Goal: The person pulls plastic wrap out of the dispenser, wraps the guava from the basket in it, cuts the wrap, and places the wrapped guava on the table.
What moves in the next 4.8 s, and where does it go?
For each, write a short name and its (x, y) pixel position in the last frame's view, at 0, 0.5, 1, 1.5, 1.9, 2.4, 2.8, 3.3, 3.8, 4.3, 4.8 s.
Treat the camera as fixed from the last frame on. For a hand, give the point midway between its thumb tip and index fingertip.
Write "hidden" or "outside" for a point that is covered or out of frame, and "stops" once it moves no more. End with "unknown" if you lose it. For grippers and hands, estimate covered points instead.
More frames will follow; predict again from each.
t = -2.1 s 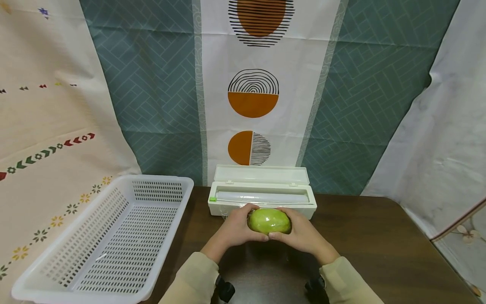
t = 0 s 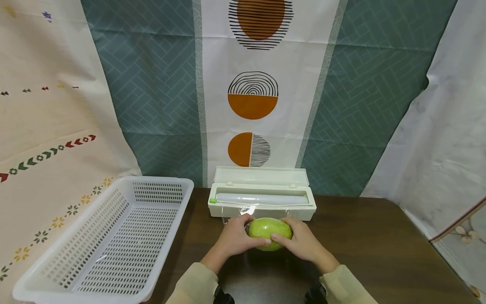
left hand: (262, 234) (262, 235) (261, 232) (261, 229) (261, 222) (260, 228) (260, 228) (262, 226) (260, 224) (262, 227) (261, 230)

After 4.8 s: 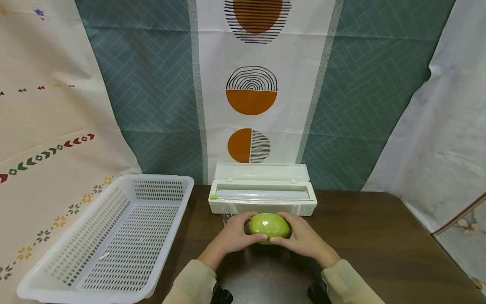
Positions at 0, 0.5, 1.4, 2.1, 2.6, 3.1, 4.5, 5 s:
green guava: (270, 227) (267, 230) (266, 237) (263, 233) (260, 227) (256, 228) (242, 226) (242, 226)
clear plastic wrap sheet: (264, 209) (263, 212) (262, 217) (262, 214) (261, 211) (257, 213) (233, 225) (233, 225)
left hand: (262, 226) (261, 230) (260, 237) (260, 234) (255, 226) (240, 211) (212, 199) (209, 199)
right hand: (270, 228) (269, 232) (268, 238) (270, 235) (270, 227) (265, 216) (228, 199) (221, 196)

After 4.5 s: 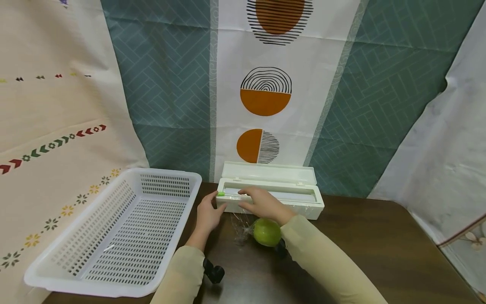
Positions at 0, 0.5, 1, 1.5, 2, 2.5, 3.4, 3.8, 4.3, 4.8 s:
small green slide cutter: (221, 193) (221, 193) (221, 193) (222, 194) (226, 194) (227, 195) (229, 195) (232, 196) stops
left hand: (219, 198) (216, 198) (216, 199) (216, 199) (220, 196) (221, 191) stops
right hand: (236, 199) (228, 196) (221, 195) (221, 196) (226, 195) (227, 196) (228, 196) stops

